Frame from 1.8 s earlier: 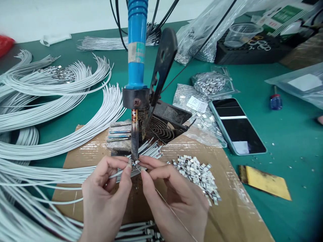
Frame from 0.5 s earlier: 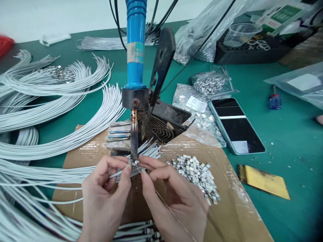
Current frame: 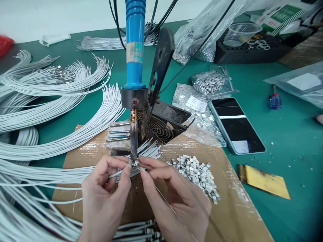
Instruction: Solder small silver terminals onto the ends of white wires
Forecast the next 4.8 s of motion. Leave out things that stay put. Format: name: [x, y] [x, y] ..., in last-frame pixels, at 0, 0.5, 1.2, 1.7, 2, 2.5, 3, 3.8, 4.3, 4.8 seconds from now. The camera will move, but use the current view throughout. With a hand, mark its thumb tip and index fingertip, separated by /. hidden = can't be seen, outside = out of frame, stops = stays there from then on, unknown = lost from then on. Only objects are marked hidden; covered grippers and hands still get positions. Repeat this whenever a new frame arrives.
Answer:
white wire with silver terminal: [76, 200] [76, 200] [76, 200] [76, 203] [82, 209] [81, 221] [80, 221] [93, 224] hidden hidden
thin solder wire: [171, 208] [171, 207] [171, 207] [173, 210] [184, 220] [183, 222] [183, 221] [211, 212] hidden hidden
yellow sponge: [266, 182] [266, 182] [266, 182] [266, 182] [266, 182] [266, 182] [266, 182] [266, 182] [266, 181] [166, 170]
bundle of white wires with terminals: [50, 218] [50, 218] [50, 218] [50, 218] [50, 218] [50, 218] [50, 218] [50, 218] [39, 220] [32, 222]
left hand: [132, 169]/[130, 171] [130, 163]/[130, 170] [132, 165]/[130, 172] [131, 165]/[130, 172] [134, 181]/[135, 188] [137, 198]/[137, 205] [138, 203]/[136, 208] [135, 208]/[137, 213] unknown
right hand: [145, 171]/[144, 183] [144, 169]/[142, 180] [144, 169]/[142, 180] [145, 171]/[143, 184] [154, 171]/[149, 183] [149, 183]/[149, 200] [147, 183]/[147, 202] [217, 192]/[175, 188] [277, 180]/[294, 188] [175, 173]/[183, 171]

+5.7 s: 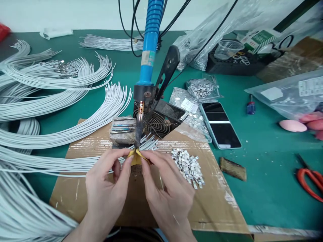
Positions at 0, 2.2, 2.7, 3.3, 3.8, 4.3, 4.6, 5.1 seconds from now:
thin solder wire: [166, 196] hidden hidden hidden [176, 209] [177, 212] [179, 215] [179, 216]
yellow sponge: [136, 157] [264, 173] stops
white wire: hidden hidden [76, 189] [88, 206] [83, 209] [82, 208] stops
left hand: [128, 156]/[132, 154] [95, 186]/[94, 178] [101, 192]/[111, 186] [148, 203]/[149, 215] [144, 201]/[143, 210] [142, 191]/[138, 206] [144, 194]/[136, 207] [148, 198]/[137, 215]
right hand: [147, 157]/[139, 154] [307, 178]/[308, 173] [314, 180]/[304, 177] [267, 196]/[241, 195] [145, 195]/[145, 202] [146, 196]/[141, 191] [146, 196]/[141, 192] [145, 202]/[142, 211]

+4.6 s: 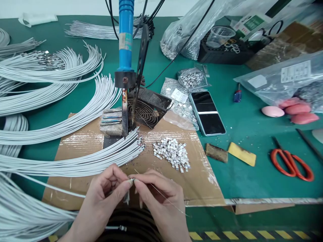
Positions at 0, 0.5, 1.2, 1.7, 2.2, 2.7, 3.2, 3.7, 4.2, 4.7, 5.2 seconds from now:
thin solder wire: [161, 193] [163, 194] [155, 200] [169, 185] [161, 192] [182, 189] [162, 190] [160, 192] [156, 198] [170, 189] [169, 188]
white wire: [73, 194] [73, 193] [75, 187] [77, 188] [80, 189] [75, 188] [74, 188] [77, 185] stops
small silver terminal: hidden hidden hidden hidden hidden [159, 155] [133, 177] [133, 177] [131, 177] [139, 176] [139, 176]
left hand: [132, 179]/[125, 190] [135, 181]/[126, 197] [132, 175]/[129, 186] [136, 177]/[130, 183] [140, 179]/[130, 187] [133, 168]/[127, 176] [133, 171]/[128, 178] [134, 169]/[127, 178] [134, 167]/[126, 178] [135, 172]/[127, 178] [136, 172]/[128, 178]
right hand: [134, 180]/[129, 177] [133, 185]/[130, 193] [133, 181]/[129, 188] [147, 169]/[141, 184] [143, 171]/[148, 187] [161, 157]/[159, 159] [133, 173]/[127, 173] [133, 172]/[126, 178] [132, 176]/[125, 177] [140, 172]/[136, 173] [140, 174]/[136, 174]

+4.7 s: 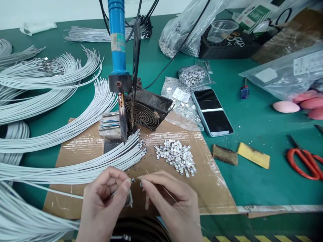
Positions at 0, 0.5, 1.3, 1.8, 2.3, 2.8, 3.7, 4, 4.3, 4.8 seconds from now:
thin solder wire: [174, 200] [173, 199] [172, 195] [166, 184] [159, 179] [156, 171] [155, 169] [156, 170] [156, 171] [158, 169]
white wire: [73, 196] [74, 195] [78, 194] [78, 194] [69, 192] [69, 181] [70, 179] [70, 180] stops
small silver terminal: [141, 184] [141, 185] [138, 181] [140, 173] [130, 154] [127, 146] stops
left hand: [136, 180]/[128, 186] [137, 180]/[129, 186] [138, 182]/[132, 188] [135, 174]/[131, 181] [123, 156]/[122, 163] [123, 147]/[122, 151] [120, 146]/[122, 150] [120, 147]/[122, 151] [119, 147]/[121, 150] [120, 147]/[121, 153]
right hand: [141, 180]/[137, 182] [142, 182]/[138, 182] [141, 177]/[136, 173] [163, 168]/[145, 158] [145, 159]/[145, 171] [139, 152]/[141, 163] [138, 151]/[139, 161] stops

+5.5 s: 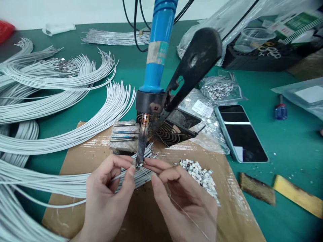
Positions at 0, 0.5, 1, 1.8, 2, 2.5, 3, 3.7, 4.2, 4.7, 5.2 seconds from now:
thin solder wire: [179, 206] [179, 206] [178, 207] [178, 206] [178, 205] [178, 206] [178, 205] [177, 205] [175, 205] [176, 207] [183, 224]
white wire: [76, 204] [76, 203] [76, 205] [76, 204] [76, 204] [75, 203] [76, 205] [74, 204] [76, 204] [77, 206] [77, 228]
small silver terminal: [141, 165] [141, 164] [141, 165] [141, 166] [141, 165] [142, 165] [141, 166] [142, 166] [141, 166] [141, 167] [145, 190]
left hand: [134, 167]/[133, 173] [134, 166]/[133, 174] [134, 166]/[132, 173] [133, 165]/[134, 173] [133, 165]/[134, 173] [133, 165]/[133, 174] [131, 166]/[132, 174] [133, 165]/[135, 175] [133, 167]/[134, 175] [132, 166]/[134, 175] [139, 195]/[138, 199]
right hand: [152, 172]/[155, 190] [151, 172]/[153, 188] [152, 172]/[154, 190] [152, 171]/[154, 189] [151, 172]/[153, 188] [150, 172]/[152, 187] [150, 172]/[152, 187] [149, 171]/[151, 187] [149, 172]/[149, 185] [150, 172]/[150, 187] [149, 180]/[150, 199]

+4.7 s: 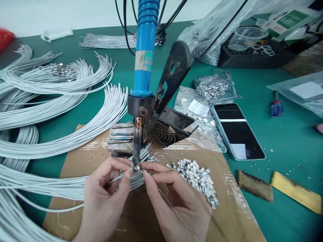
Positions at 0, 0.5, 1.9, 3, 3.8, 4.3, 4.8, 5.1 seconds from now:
thin solder wire: [171, 206] [179, 223] outside [176, 240] outside outside outside outside
white wire: [76, 207] [76, 239] outside outside outside outside stops
small silver terminal: [138, 167] [142, 190] [143, 217] [141, 209] [154, 221] stops
white wire: hidden hidden hidden hidden hidden hidden [71, 206] [83, 230]
small silver terminal: hidden hidden hidden hidden hidden [180, 188] [170, 187] [172, 198]
left hand: [129, 167]/[132, 176] [137, 195]/[136, 199] [139, 230]/[135, 232] [134, 222]/[130, 224] [121, 215]/[131, 214] [111, 204]/[121, 195] [105, 206]/[109, 206] outside
right hand: [147, 172]/[147, 187] [146, 180]/[147, 199] [137, 209]/[145, 223] [138, 218]/[141, 220] [281, 223]/[216, 214] [182, 191]/[176, 189] [175, 190]/[173, 194] [173, 194]/[168, 195]

